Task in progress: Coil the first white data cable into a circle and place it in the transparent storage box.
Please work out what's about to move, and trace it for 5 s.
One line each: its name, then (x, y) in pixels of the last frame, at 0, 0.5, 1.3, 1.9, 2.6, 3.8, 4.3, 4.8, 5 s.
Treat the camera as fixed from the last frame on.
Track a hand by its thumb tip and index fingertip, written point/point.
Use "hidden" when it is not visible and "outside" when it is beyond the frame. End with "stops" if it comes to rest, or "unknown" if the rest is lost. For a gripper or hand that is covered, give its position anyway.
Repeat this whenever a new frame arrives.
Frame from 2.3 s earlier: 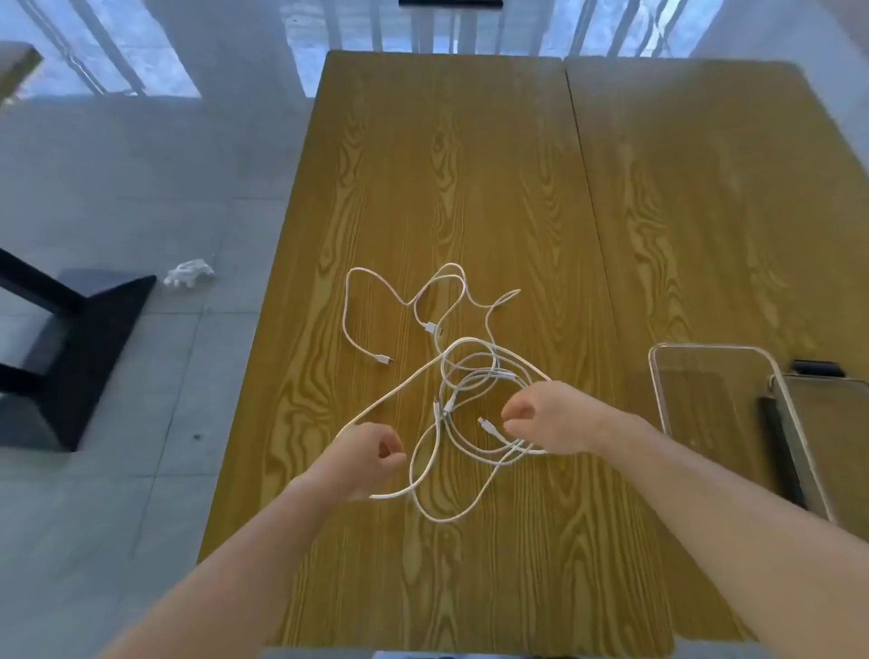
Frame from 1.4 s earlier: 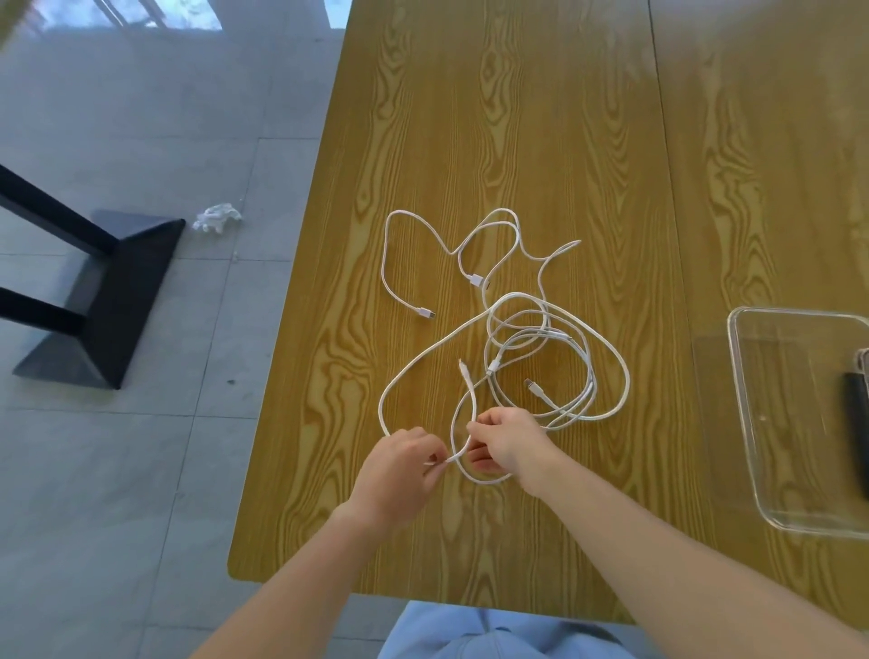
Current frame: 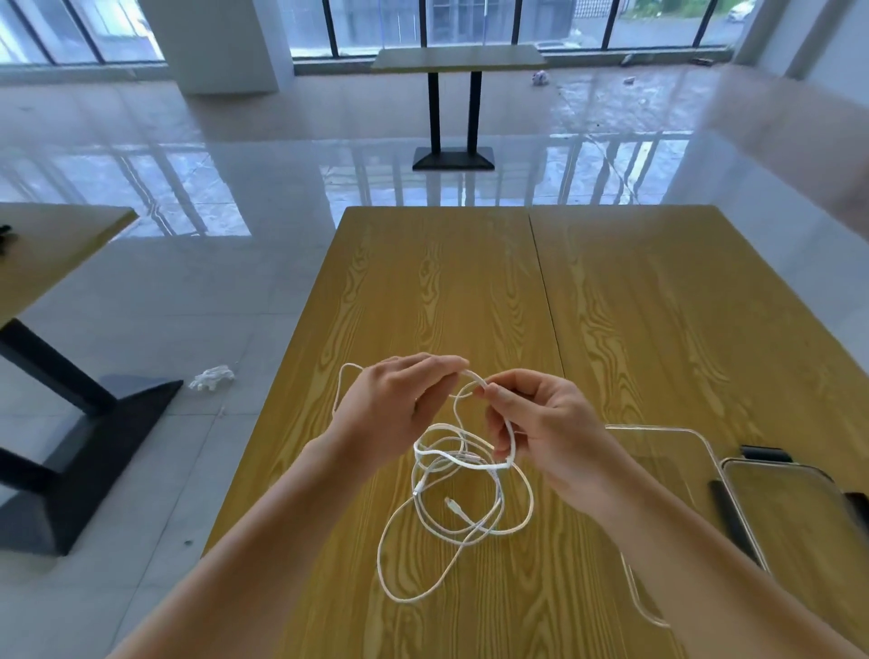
thick white data cable: (468, 463) (532, 418) (579, 389) (507, 400) (570, 388) (478, 348) (448, 366) (469, 319) (470, 337)
left hand: (452, 373)/(460, 362) (412, 292)/(426, 280) (500, 254)/(524, 252) (442, 233)/(489, 247) (426, 262)/(468, 268) (456, 273)/(488, 295) (368, 209)/(399, 225) (416, 265)/(449, 286) (439, 277)/(465, 300)
right hand: (481, 389)/(471, 399) (549, 347)/(527, 353) (559, 268)/(556, 264) (518, 393)/(502, 414) (533, 323)/(530, 343) (492, 357)/(473, 363) (513, 422)/(513, 444) (511, 324)/(505, 338) (508, 306)/(495, 312)

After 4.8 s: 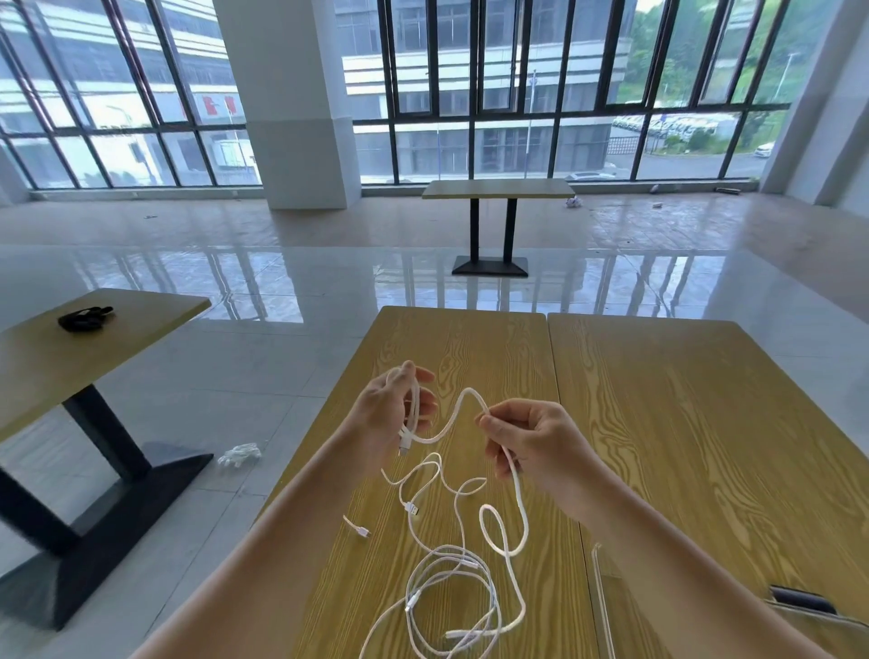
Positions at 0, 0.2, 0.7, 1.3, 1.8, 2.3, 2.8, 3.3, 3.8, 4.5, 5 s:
thick white data cable: (455, 414) (454, 431) (444, 423) (448, 420) (390, 381) (399, 412) (438, 436) (464, 446) (458, 433) (425, 396) (438, 405)
left hand: (408, 364)/(435, 384) (426, 376)/(447, 397) (438, 374)/(461, 387) (442, 363)/(461, 386) (361, 296)/(385, 315) (393, 331)/(411, 351) (438, 386)/(451, 411) (463, 379)/(491, 424) (470, 390)/(478, 405) (413, 343)/(435, 355) (436, 347)/(459, 367)
right hand: (481, 421)/(475, 433) (475, 405)/(464, 409) (475, 431)/(450, 429) (453, 439)/(443, 451) (483, 530)/(466, 545) (506, 448)/(507, 463) (501, 397)/(482, 408) (469, 417)/(453, 433) (458, 434)/(461, 465) (496, 459)/(473, 484) (479, 489)/(478, 508)

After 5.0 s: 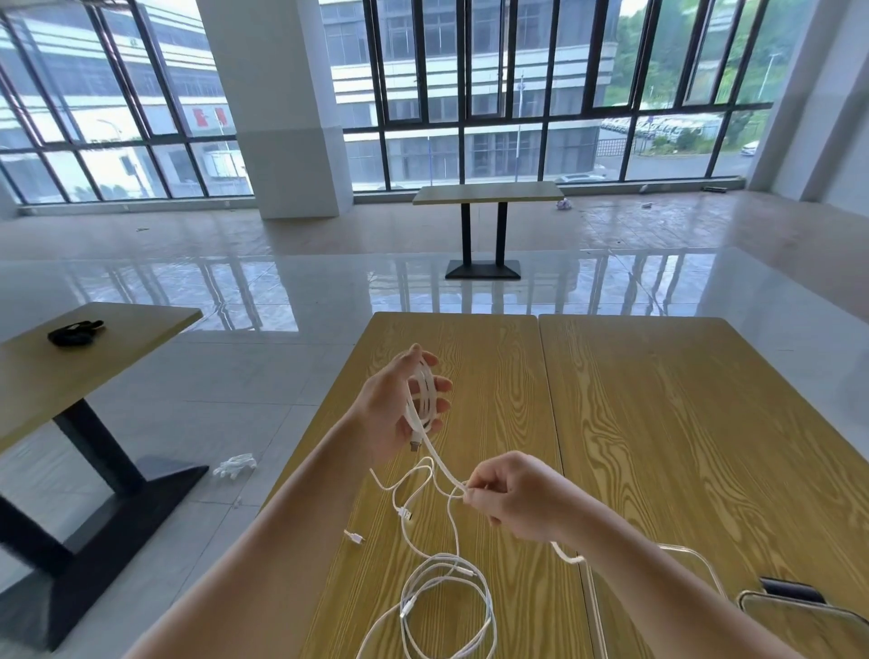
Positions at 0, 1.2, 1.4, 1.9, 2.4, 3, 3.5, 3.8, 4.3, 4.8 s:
thick white data cable: (422, 408) (451, 440) (448, 437) (449, 444) (410, 411) (439, 432) (454, 446) (456, 438) (450, 417) (464, 419)
left hand: (420, 351)/(443, 370) (455, 374)/(477, 405) (444, 371)/(470, 405) (466, 385)/(473, 404) (399, 352)/(419, 373) (448, 384)/(459, 403) (466, 384)/(478, 409) (483, 414)/(479, 410) (452, 387)/(452, 380) (470, 387)/(473, 384)
right hand: (465, 491)/(465, 509) (466, 421)/(450, 406) (464, 432)/(446, 419) (450, 432)/(439, 435) (474, 498)/(451, 504) (496, 418)/(480, 422) (468, 434)/(449, 412) (457, 441)/(446, 435) (493, 450)/(486, 452) (472, 435)/(463, 444)

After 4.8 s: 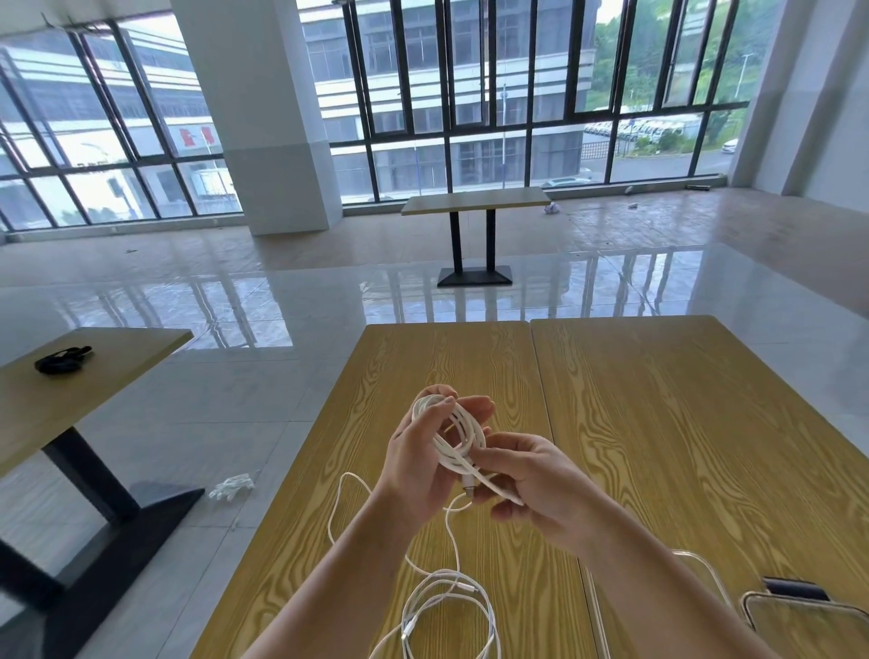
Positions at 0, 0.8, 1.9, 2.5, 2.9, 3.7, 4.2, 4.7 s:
thick white data cable: (454, 435) (471, 467) (456, 437) (466, 436) (473, 444) (470, 438) (489, 444) (483, 449)
left hand: (458, 402)/(461, 398) (467, 446)/(476, 427) (428, 397)/(446, 401) (438, 397)/(455, 404) (444, 406)/(461, 412) (438, 407)/(452, 410) (456, 404)/(475, 409) (465, 417)/(481, 413)
right hand: (462, 452)/(453, 461) (477, 454)/(474, 467) (507, 466)/(512, 447) (484, 452)/(474, 448) (493, 443)/(496, 422) (528, 416)/(528, 422) (527, 417)/(510, 426) (493, 431)/(483, 442)

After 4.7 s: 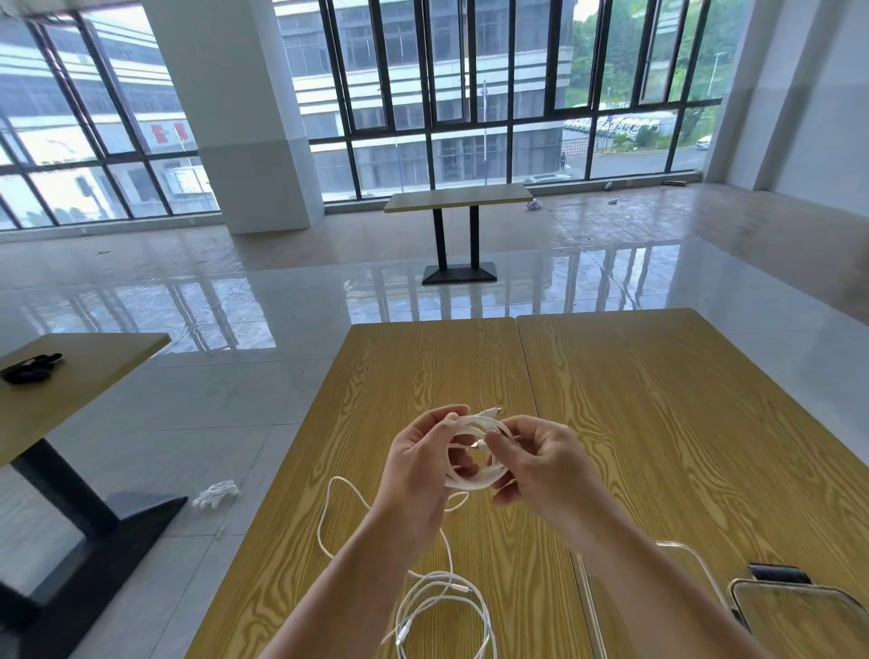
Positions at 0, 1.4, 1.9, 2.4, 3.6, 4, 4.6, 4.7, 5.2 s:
thick white data cable: (477, 451) (477, 466) (476, 466) (464, 466) (462, 457) (460, 455) (464, 465) (468, 468) (488, 477)
left hand: (457, 418)/(473, 414) (471, 468)/(466, 461) (479, 468)/(470, 435) (469, 473)/(473, 441) (466, 455)/(457, 418) (452, 424)/(454, 410) (455, 427)/(456, 416) (455, 432)/(459, 422) (473, 466)/(479, 444)
right hand: (486, 432)/(477, 444) (495, 440)/(482, 449) (494, 440)/(488, 438) (483, 455)/(481, 442) (480, 449)/(475, 436) (483, 444)/(467, 439) (468, 470)/(456, 459) (465, 474)/(457, 458) (487, 460)/(479, 462)

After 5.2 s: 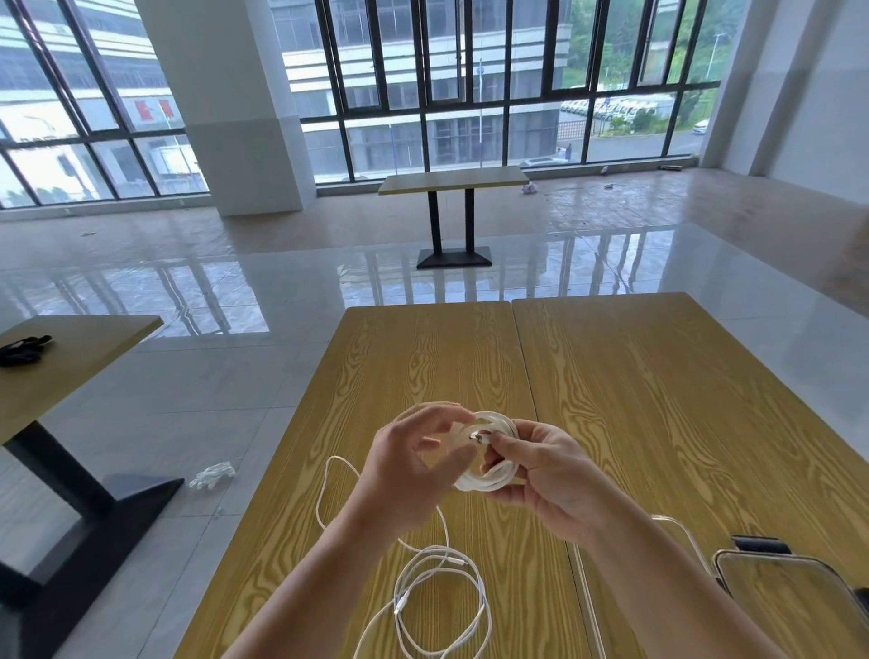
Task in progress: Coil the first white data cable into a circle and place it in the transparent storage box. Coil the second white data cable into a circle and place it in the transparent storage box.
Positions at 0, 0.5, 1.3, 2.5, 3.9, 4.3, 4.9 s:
thick white data cable: (486, 451) (468, 467) (425, 466) (642, 584) (657, 574) stops
left hand: (472, 441)/(478, 419) (464, 452)/(459, 446) (410, 452)/(406, 446) (615, 556)/(623, 557) (635, 555)/(634, 545) (632, 548)/(633, 544) (485, 558)/(498, 560)
right hand: (485, 435)/(477, 437) (467, 452)/(459, 450) (434, 457)/(430, 453) (675, 600)/(664, 583) (669, 588)/(681, 593) (699, 594)/(686, 592) (643, 568)/(607, 561)

